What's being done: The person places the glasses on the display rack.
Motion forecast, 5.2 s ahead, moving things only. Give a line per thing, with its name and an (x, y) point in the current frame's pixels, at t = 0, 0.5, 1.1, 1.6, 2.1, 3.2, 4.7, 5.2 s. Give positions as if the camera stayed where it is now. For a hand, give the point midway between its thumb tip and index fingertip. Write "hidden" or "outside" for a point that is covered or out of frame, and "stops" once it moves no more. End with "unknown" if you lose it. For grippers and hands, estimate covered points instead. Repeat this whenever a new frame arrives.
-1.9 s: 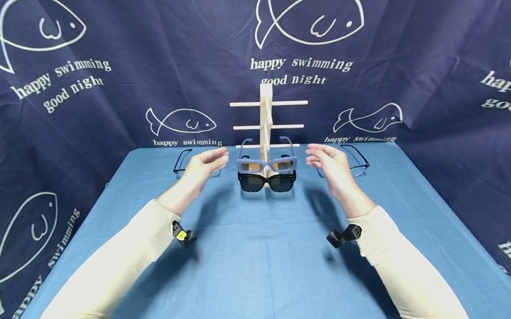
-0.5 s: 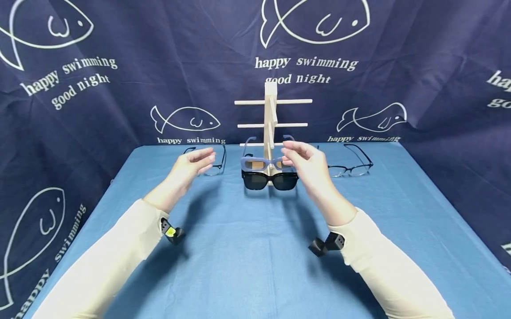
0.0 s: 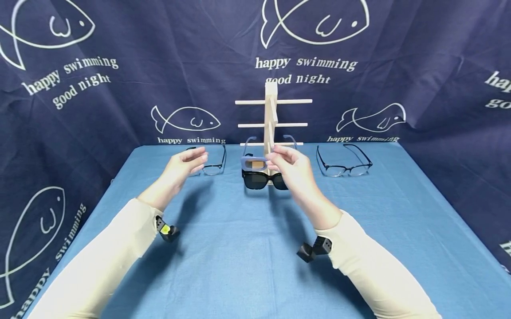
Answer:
thin half-rim clear-lens glasses: (204, 162) (204, 162) (204, 162) (204, 162) (204, 162) (201, 164) (196, 168) (193, 169)
left hand: (209, 152) (201, 154) (190, 154) (185, 154) (184, 155) (186, 162) (179, 165) (176, 166)
right hand: (276, 151) (249, 156) (223, 155) (218, 152) (223, 159) (223, 163) stops

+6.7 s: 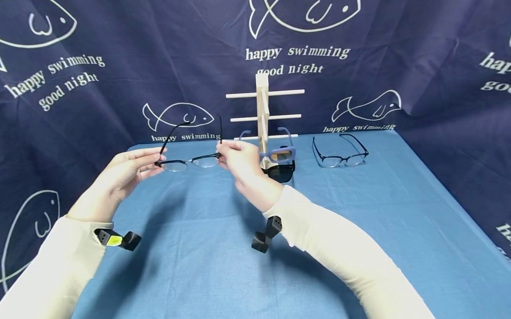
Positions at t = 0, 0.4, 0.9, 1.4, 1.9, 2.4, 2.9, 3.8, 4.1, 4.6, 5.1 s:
thin half-rim clear-lens glasses: (190, 157) (197, 155) (211, 153) (225, 150) (237, 147) (250, 138) (258, 131) (265, 131) stops
left hand: (166, 154) (174, 150) (187, 146) (199, 142) (214, 137) (223, 130) (230, 125) (240, 123) (240, 124) stops
right hand: (221, 144) (231, 143) (249, 143) (261, 140) (276, 137) (286, 125) (294, 117) (300, 120) stops

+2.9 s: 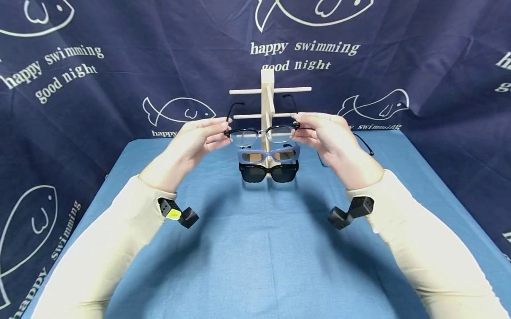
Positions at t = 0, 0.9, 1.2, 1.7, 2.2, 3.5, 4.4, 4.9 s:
left hand: (233, 122) (243, 121) (243, 122) (244, 124) (244, 125) (228, 120) (230, 122) (257, 132)
right hand: (300, 116) (306, 119) (307, 122) (305, 123) (305, 123) (313, 118) (328, 120) (339, 120)

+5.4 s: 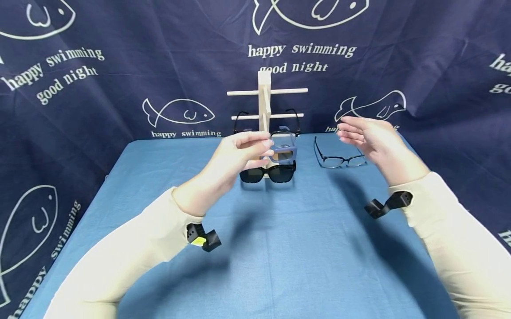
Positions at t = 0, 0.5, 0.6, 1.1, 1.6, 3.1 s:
left hand: (275, 140) (297, 149) (300, 150) (324, 161) (333, 159) (328, 156)
right hand: (348, 119) (353, 122) (353, 123) (357, 126) (362, 127) (378, 143)

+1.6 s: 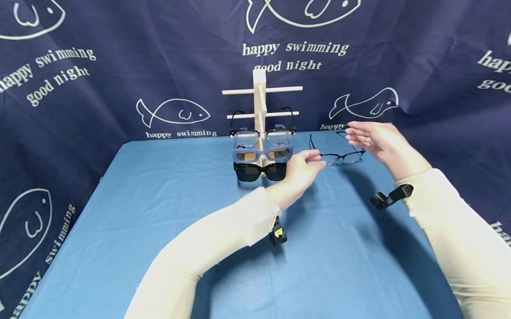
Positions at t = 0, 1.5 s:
right hand: (356, 124) (372, 139)

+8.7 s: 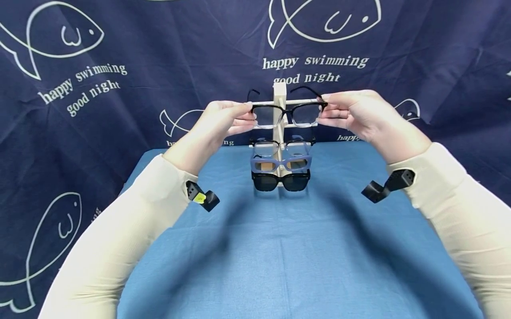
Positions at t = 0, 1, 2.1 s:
left hand: (258, 108) (256, 114) (242, 113)

